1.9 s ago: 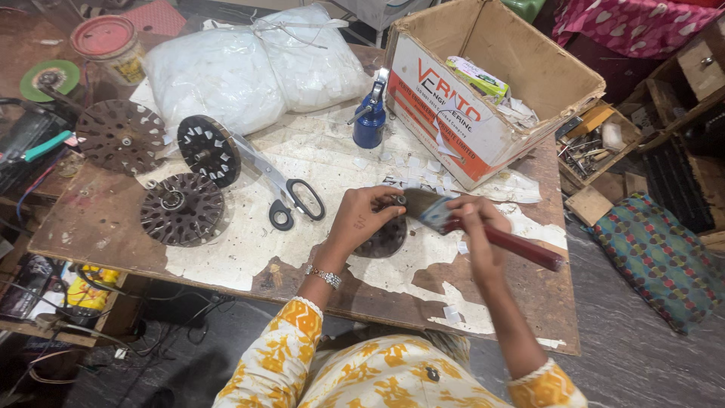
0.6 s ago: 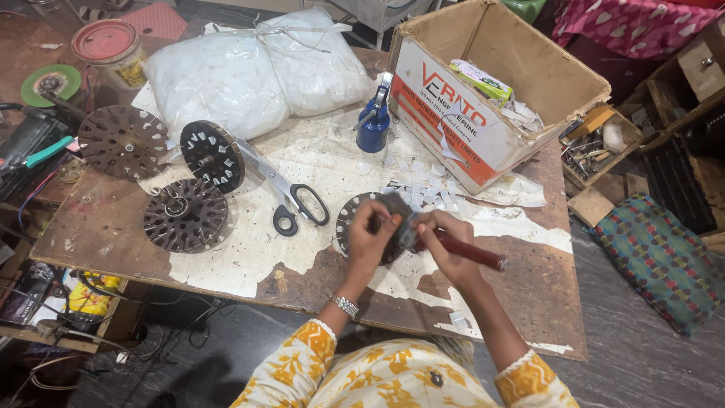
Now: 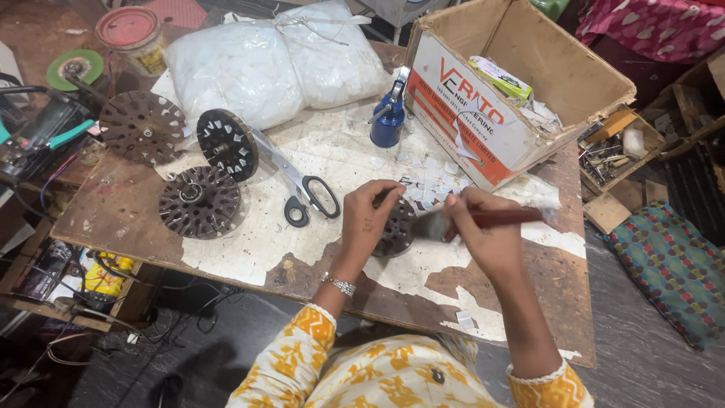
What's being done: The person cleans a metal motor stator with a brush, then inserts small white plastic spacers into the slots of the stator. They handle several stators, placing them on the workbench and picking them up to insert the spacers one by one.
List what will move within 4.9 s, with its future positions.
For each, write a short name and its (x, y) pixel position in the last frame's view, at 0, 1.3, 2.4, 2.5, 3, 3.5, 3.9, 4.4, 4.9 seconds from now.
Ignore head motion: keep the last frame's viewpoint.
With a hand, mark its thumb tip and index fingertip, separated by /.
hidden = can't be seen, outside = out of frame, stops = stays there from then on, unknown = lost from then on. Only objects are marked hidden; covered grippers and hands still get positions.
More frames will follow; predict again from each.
paintbrush with dark red handle: (476, 220) (533, 256) (448, 259) (461, 262) (441, 254) (444, 267) (451, 277) stops
slotted metal stator with shaft: (387, 227) (396, 221) (374, 213) (372, 216) (372, 218) (376, 220) (369, 178) (312, 136) (312, 136)
left hand: (401, 190)/(398, 186) (363, 165)/(376, 175) (325, 185)/(340, 190) (323, 187)/(337, 193) (322, 193)/(335, 197) (327, 190)/(341, 195) (363, 137)/(363, 143) (309, 101)/(285, 76) (242, 115)/(209, 106)
right hand: (451, 202)/(449, 221) (528, 231)/(509, 243) (434, 250)/(432, 264) (449, 253)/(441, 261) (437, 238)/(424, 245) (431, 249)/(423, 262) (441, 265)/(433, 278) (450, 261)/(443, 275) (456, 272)/(445, 276)

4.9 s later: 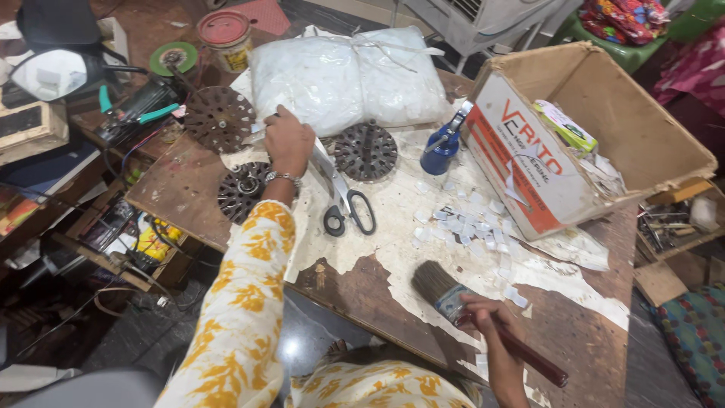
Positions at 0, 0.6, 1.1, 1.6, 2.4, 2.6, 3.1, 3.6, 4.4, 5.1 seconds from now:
paintbrush with dark red handle: (481, 321) (633, 360) (598, 334) (572, 312) (557, 317) stops
dark metal stator with white spacers: (280, 145) (269, 143) (245, 99) (321, 180) (433, 261) (427, 261) (425, 259) (424, 261) (423, 265) (433, 269)
left hand: (305, 121)/(278, 108) (234, 114)/(219, 91) (199, 70)/(168, 43) (285, 169)/(282, 152) (412, 237)/(414, 214) (409, 236)/(411, 219) (408, 240)/(412, 233) (406, 235)/(408, 233) (414, 239)/(410, 241) (428, 249)/(423, 240)
right hand: (483, 313)/(471, 314) (648, 355)/(632, 353) (588, 329)/(596, 317) (565, 315)/(565, 288) (472, 292)/(479, 258) (435, 264)/(433, 246) (436, 254)/(434, 243) (452, 249)/(453, 231) (422, 239)/(432, 230) (456, 236)/(443, 240)

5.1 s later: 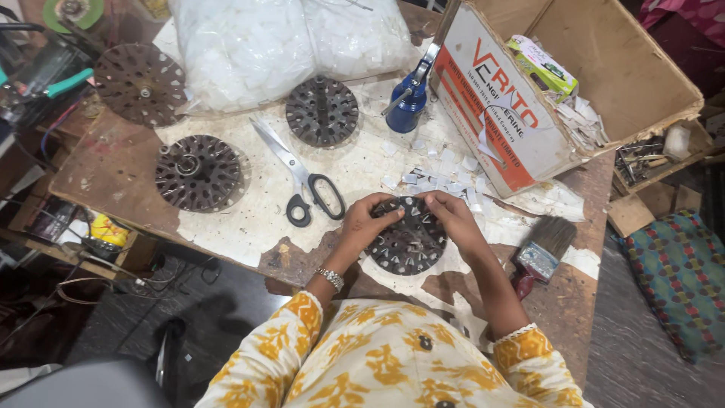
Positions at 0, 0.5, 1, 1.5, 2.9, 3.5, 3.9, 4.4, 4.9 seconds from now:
dark metal stator with white spacers: (406, 235) (400, 241) (396, 236) (397, 231) (411, 233) (407, 243) (410, 250) (410, 250) (407, 234)
left hand: (400, 213)/(395, 203) (383, 222)/(388, 205) (379, 218)/(388, 201) (381, 215)/(388, 198) (408, 223)/(396, 213) (406, 240)/(393, 222) (410, 252)/(396, 230) (409, 249)/(395, 232) (405, 222)/(400, 209)
right hand: (429, 197)/(416, 202) (406, 217)/(398, 208) (399, 210)/(390, 206) (488, 183)/(489, 173) (416, 224)/(431, 218) (433, 222)/(418, 224) (419, 233)/(410, 231) (459, 198)/(463, 187) (425, 224)/(431, 212)

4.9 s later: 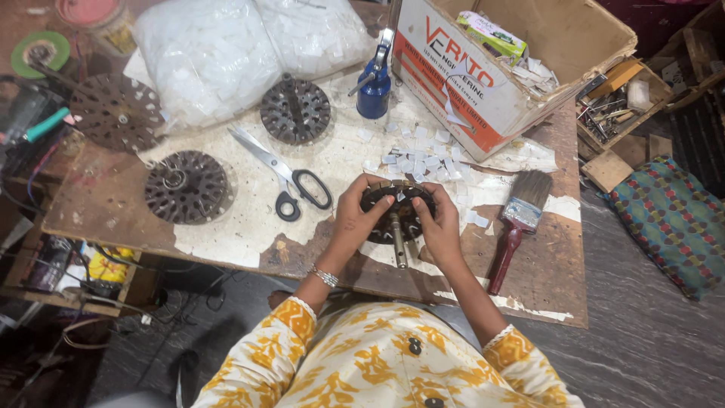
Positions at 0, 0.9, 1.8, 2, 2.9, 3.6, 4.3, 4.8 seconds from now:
dark metal stator with white spacers: (397, 212) (407, 206) (409, 208) (410, 212) (414, 216) (413, 219) (402, 224) (390, 226)
left hand: (392, 200)/(385, 189) (403, 198)/(387, 189) (402, 209)/(390, 199) (403, 212)/(389, 204) (407, 219)/(392, 210) (412, 225)/(395, 214) (401, 231)/(393, 216) (402, 234)/(390, 219)
right hand: (412, 200)/(415, 188) (410, 200)/(426, 193) (418, 210)/(430, 201) (425, 209)/(429, 201) (429, 210)/(432, 206) (494, 226)/(469, 188) (501, 265)/(491, 271) (461, 271)/(447, 267)

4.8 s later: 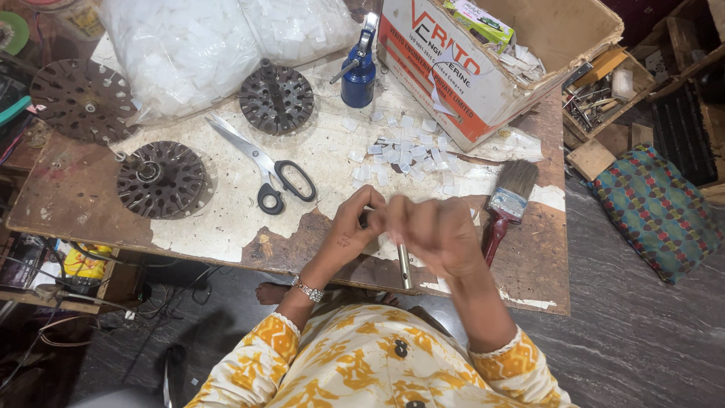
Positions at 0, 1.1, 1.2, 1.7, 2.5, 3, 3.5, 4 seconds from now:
dark metal stator with white spacers: (376, 218) (399, 211) (400, 210) (409, 209) (386, 203) (390, 200) (400, 199) (399, 199)
left hand: (388, 226)/(376, 211) (389, 206)/(380, 193) (389, 205)/(380, 192) (402, 204)/(389, 188) (371, 199)/(368, 186) (390, 193)/(389, 165) (390, 195)/(386, 185) (395, 198)/(385, 186)
right hand: (446, 265)/(431, 261) (408, 196)/(398, 188) (405, 193)/(397, 191) (416, 192)/(409, 183) (423, 208)/(414, 199) (397, 192)/(392, 171) (403, 197)/(404, 175) (403, 196)/(410, 181)

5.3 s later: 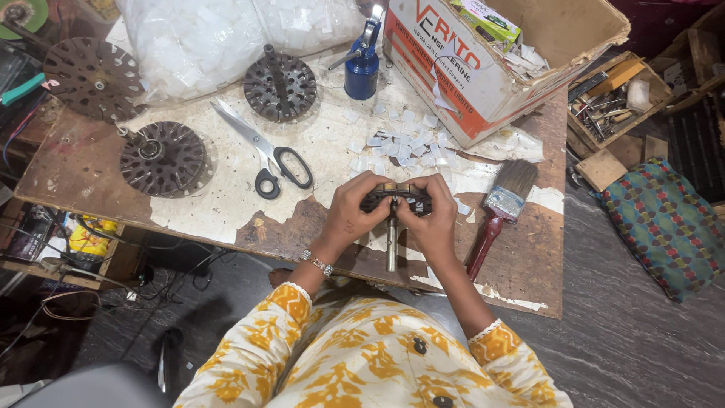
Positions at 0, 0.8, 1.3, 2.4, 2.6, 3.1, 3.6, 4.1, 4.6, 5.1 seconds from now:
dark metal stator with white spacers: (395, 201) (395, 192) (400, 198) (402, 218) (393, 205) (382, 198) (389, 204) stops
small white plastic spacer: hidden hidden hidden (584, 112) (525, 138) hidden hidden hidden hidden hidden
left hand: (390, 199)/(388, 184) (393, 191)/(389, 178) (400, 205)/(393, 168) (401, 233)/(403, 201) (393, 217)/(393, 200) (385, 203)/(381, 189) (388, 199)/(363, 200) (389, 195)/(367, 196) (388, 196)/(379, 183) (383, 194)/(372, 179)
right hand: (403, 200)/(410, 189) (397, 191)/(413, 179) (404, 206)/(402, 189) (603, 107)/(593, 123) (540, 126)/(556, 123) (407, 195)/(398, 183) (396, 195)/(404, 187) (399, 196)/(407, 180) (393, 196)/(408, 188) (393, 203)/(397, 188)

